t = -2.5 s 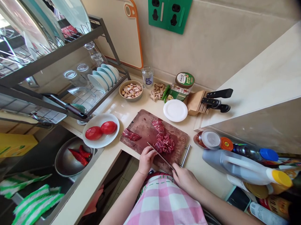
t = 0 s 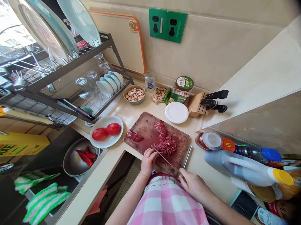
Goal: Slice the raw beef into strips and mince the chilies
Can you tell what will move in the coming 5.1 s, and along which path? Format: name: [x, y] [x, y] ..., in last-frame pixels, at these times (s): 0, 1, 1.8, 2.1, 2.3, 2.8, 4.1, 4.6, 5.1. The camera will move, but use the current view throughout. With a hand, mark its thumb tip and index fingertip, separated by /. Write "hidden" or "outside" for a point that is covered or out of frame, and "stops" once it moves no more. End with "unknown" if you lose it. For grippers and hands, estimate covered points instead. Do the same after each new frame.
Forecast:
steel cleaver with black handle: [168, 162] [156, 151] [165, 161] [168, 165] [155, 151] [168, 160] [157, 151] [167, 157] [162, 158]
right hand: [180, 176]/[179, 177] [169, 164]/[168, 164] [179, 174]/[178, 175] [180, 176]/[178, 176] [167, 163]/[167, 163] [182, 174]/[180, 175] [169, 163]/[169, 165] [179, 171]/[179, 173] [177, 172]/[176, 173]

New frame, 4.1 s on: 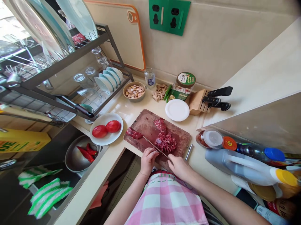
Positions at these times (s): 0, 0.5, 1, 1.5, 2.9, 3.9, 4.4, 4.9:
steel cleaver with black handle: [158, 149] [167, 155] [162, 156] [166, 159] [168, 159] [166, 154] [157, 152] [172, 161]
right hand: [169, 161]/[169, 163] [179, 169]/[179, 171] [177, 170]/[176, 171] [180, 171]/[179, 172] [184, 171]/[181, 172] [177, 167]/[177, 169] [170, 165]/[170, 166] [185, 175]/[185, 178]

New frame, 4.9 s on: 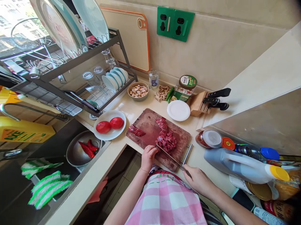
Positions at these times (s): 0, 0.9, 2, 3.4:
right hand: [184, 171]/[184, 174] [180, 168]/[180, 171] [178, 168]/[177, 170] [183, 170]/[181, 171]

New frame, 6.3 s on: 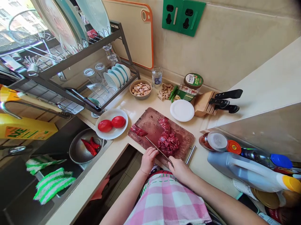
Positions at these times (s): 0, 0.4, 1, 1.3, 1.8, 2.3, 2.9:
steel cleaver with black handle: [159, 150] [173, 159] [172, 159] [171, 158] [171, 156] [172, 157] [161, 151]
right hand: [171, 163]/[170, 165] [186, 173]/[185, 176] [186, 171]/[186, 175] [186, 170]/[186, 173] [186, 168]/[185, 171] [188, 168]/[187, 171] [174, 164]/[173, 166]

